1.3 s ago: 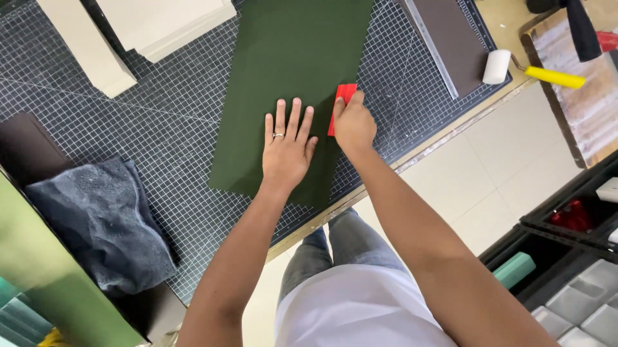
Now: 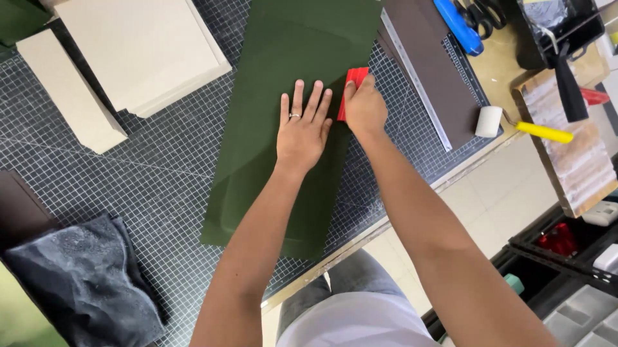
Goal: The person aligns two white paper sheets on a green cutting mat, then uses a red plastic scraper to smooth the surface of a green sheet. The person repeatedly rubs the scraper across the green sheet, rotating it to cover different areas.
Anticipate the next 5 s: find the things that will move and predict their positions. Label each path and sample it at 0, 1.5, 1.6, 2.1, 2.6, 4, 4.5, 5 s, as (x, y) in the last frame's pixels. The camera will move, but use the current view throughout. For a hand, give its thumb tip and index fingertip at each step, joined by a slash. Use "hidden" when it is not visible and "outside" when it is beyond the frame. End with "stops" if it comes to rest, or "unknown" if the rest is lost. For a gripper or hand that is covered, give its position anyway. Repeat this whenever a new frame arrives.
red plastic scraper: (353, 93) (302, 139) (288, 201) (274, 224) (257, 217) (262, 197) (224, 172) (226, 163)
dark green sheet: (293, 118) (293, 118) (293, 118) (293, 118) (293, 118) (254, 173) stops
left hand: (329, 121)/(329, 92) (315, 255)/(307, 229) (315, 255)/(308, 229) (317, 266)/(305, 244) (312, 273)/(298, 251) (255, 263)/(231, 251) (230, 283)/(193, 280) (206, 299)/(188, 293)
right hand: (351, 82)/(361, 86) (307, 155)/(306, 121) (292, 211)/(280, 189) (286, 239)/(269, 214) (269, 220)/(250, 206) (263, 208)/(276, 198) (223, 182)/(239, 171) (218, 163)/(223, 164)

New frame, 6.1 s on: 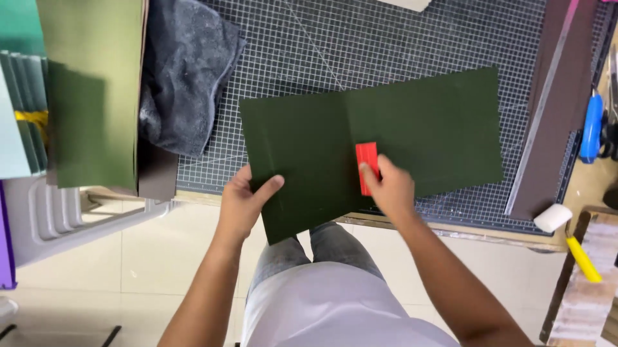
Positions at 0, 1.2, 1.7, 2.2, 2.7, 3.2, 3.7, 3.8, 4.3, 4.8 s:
red plastic scraper: (367, 166) (366, 184) (392, 173) (385, 131) (383, 126) (417, 164) (393, 114) (401, 80) (449, 146) (461, 138)
dark green sheet: (372, 145) (372, 145) (370, 147) (372, 146) (370, 146) (372, 134) (378, 132) stops
left hand: (286, 174)/(276, 168) (283, 165)/(275, 158) (300, 176)/(291, 169) (308, 176)/(300, 169) (301, 174)/(292, 169) (295, 139)/(278, 124) (355, 214)/(366, 184) (352, 216)/(362, 189) (367, 151)/(374, 117) (276, 142)/(245, 110)
right hand: (361, 166)/(376, 179) (360, 189)/(373, 196) (388, 174)/(400, 183) (379, 139)/(390, 146) (378, 135)/(390, 141) (418, 174)/(429, 165) (393, 122)/(397, 97) (404, 85)/(410, 66) (446, 153)/(460, 136) (457, 142)/(472, 129)

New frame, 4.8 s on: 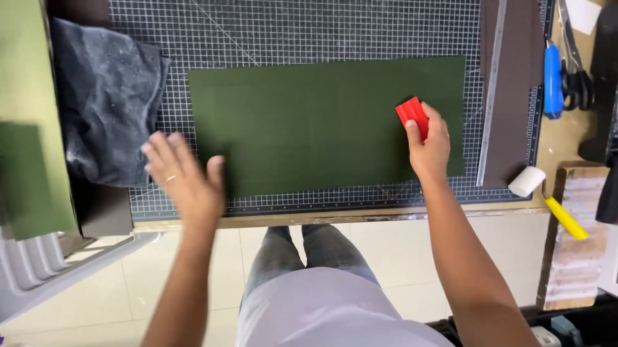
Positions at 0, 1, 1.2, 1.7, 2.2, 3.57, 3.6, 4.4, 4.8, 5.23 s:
red plastic scraper: (413, 117) (412, 114) (411, 116) (413, 117) (425, 116) (335, 121) (338, 141) (361, 76) (354, 129) (351, 137)
grey-blue towel: (109, 102) (109, 102) (109, 102) (109, 102) (198, 85) (117, 85) stops
left hand: (220, 159)/(175, 135) (246, 87)/(211, 57) (347, 155)/(352, 116) (264, 87)/(227, 46) (211, 110)/(203, 96) (334, 217)/(336, 183) (334, 217)/(336, 183) (363, 226)/(365, 196) (365, 226)/(368, 197) (370, 220)/(370, 196)
right hand: (410, 121)/(423, 105) (411, 121)/(424, 102) (410, 121)/(422, 103) (412, 123)/(424, 105) (422, 119)/(439, 102) (341, 134)/(341, 112) (344, 151)/(342, 129) (363, 82)/(366, 64) (358, 135)/(356, 115) (357, 140)/(352, 121)

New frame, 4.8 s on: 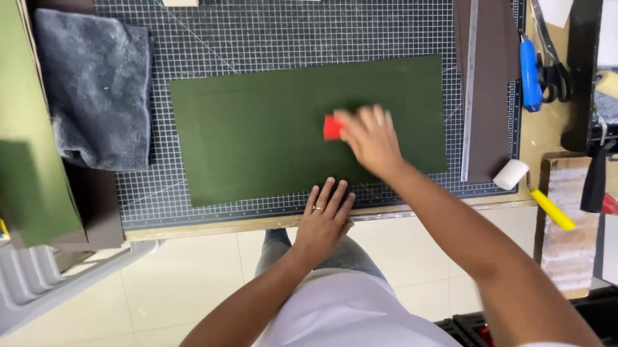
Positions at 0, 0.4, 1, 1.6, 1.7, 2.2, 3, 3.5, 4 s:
red plastic scraper: (337, 128) (334, 136) (347, 125) (358, 86) (358, 76) (381, 69) (398, 159) (253, 123) (215, 118)
left hand: (351, 224)/(353, 195) (356, 218)/(355, 194) (371, 218)/(370, 192) (371, 217)/(369, 191) (371, 216)/(369, 191) (370, 213)/(368, 190) (370, 215)/(368, 189) (306, 219)/(296, 190) (276, 224)/(262, 197)
right hand: (341, 134)/(338, 115) (339, 139)/(334, 121) (356, 133)/(350, 113) (362, 94)/(361, 72) (360, 85)/(359, 62) (386, 75)/(386, 60) (400, 163)/(395, 148) (262, 131)/(254, 107) (222, 128)/(214, 106)

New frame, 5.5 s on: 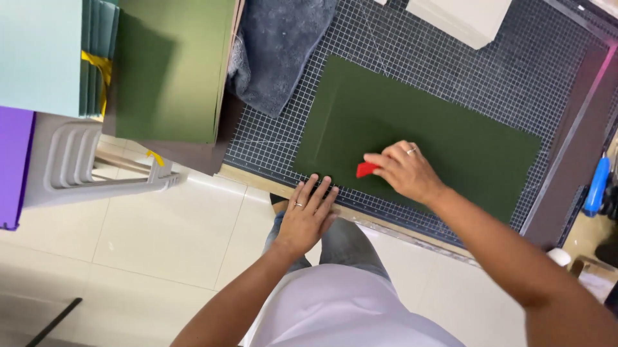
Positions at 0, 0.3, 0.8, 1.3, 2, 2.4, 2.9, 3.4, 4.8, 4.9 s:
red plastic scraper: (369, 169) (318, 154) (389, 149) (349, 94) (329, 91) (323, 120) (310, 138) (377, 129) (423, 121) (440, 117)
left hand: (337, 213)/(338, 188) (341, 208)/(337, 187) (403, 203)/(395, 183) (413, 152)/(405, 126) (423, 165)/(423, 140) (423, 164)/(422, 141) (423, 168)/(420, 144) (394, 200)/(389, 175) (409, 192)/(401, 166) (439, 184)/(437, 152)
right hand: (375, 171)/(366, 157) (323, 154)/(312, 145) (395, 146)/(384, 139) (357, 90)/(342, 87) (332, 86)/(324, 86) (325, 115)/(317, 115) (318, 140)/(301, 130) (383, 135)/(377, 116) (422, 128)/(425, 107) (438, 122)/(446, 103)

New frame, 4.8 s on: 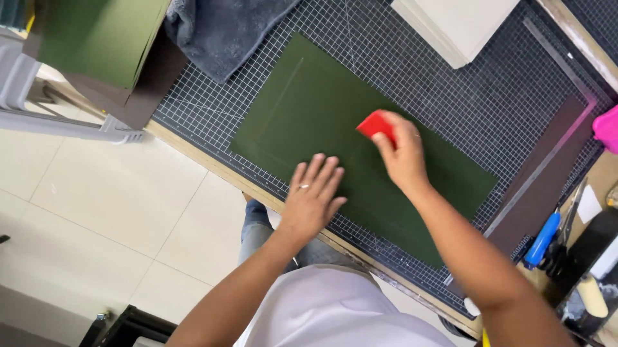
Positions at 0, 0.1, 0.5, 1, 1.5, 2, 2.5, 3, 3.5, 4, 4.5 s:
red plastic scraper: (377, 127) (397, 128) (358, 141) (339, 139) (363, 97) (349, 75) (352, 69) (340, 107) (343, 138) (357, 118) (337, 141)
left hand: (345, 199)/(342, 169) (378, 198)/(382, 162) (300, 140)/(282, 99) (318, 208)/(323, 175) (313, 212)/(318, 181) (307, 216)/(314, 185) (308, 216)/(312, 185) (326, 225)/(338, 196) stops
right hand: (375, 134)/(382, 112) (393, 133)/(406, 115) (360, 151)/(367, 128) (341, 148)/(345, 129) (366, 107)/(370, 88) (358, 91)/(357, 69) (360, 83)/(361, 59) (341, 112)/(342, 95) (348, 140)/(347, 127) (353, 128)/(366, 110) (335, 150)/(347, 133)

